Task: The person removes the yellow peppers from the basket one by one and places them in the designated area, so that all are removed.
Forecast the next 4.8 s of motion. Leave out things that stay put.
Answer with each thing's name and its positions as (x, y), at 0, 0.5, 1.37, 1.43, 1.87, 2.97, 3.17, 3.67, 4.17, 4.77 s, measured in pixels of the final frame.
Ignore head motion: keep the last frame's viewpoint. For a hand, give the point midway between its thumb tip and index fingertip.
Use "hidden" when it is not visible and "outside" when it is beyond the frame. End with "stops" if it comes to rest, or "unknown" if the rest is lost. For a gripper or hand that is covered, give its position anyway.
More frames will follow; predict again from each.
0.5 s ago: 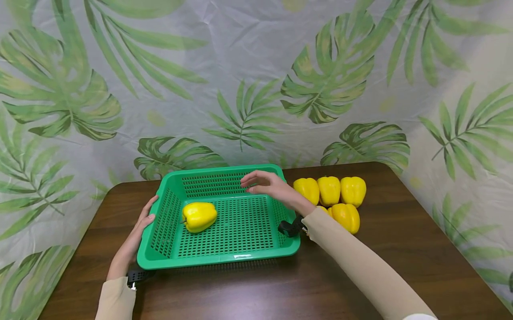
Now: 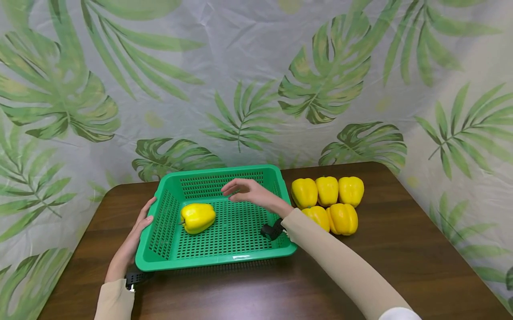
yellow bell pepper: (198, 218) (198, 218) (198, 218) (198, 218) (198, 218) (197, 223) (198, 219) (205, 210) (211, 207) (227, 199)
right hand: (230, 194) (219, 201) (202, 208) (201, 209) (198, 212) (195, 215) (196, 211) (204, 202) (211, 198) (228, 189)

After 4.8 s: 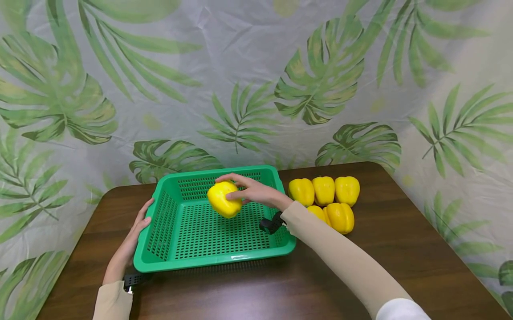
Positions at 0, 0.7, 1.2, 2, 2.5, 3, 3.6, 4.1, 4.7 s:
yellow bell pepper: (225, 199) (246, 194) (262, 190) (288, 189) (302, 191) (319, 194) (336, 196) (352, 197) (367, 204)
right hand: (225, 189) (248, 183) (265, 177) (292, 176) (307, 180) (322, 182) (340, 183) (357, 185) (372, 192)

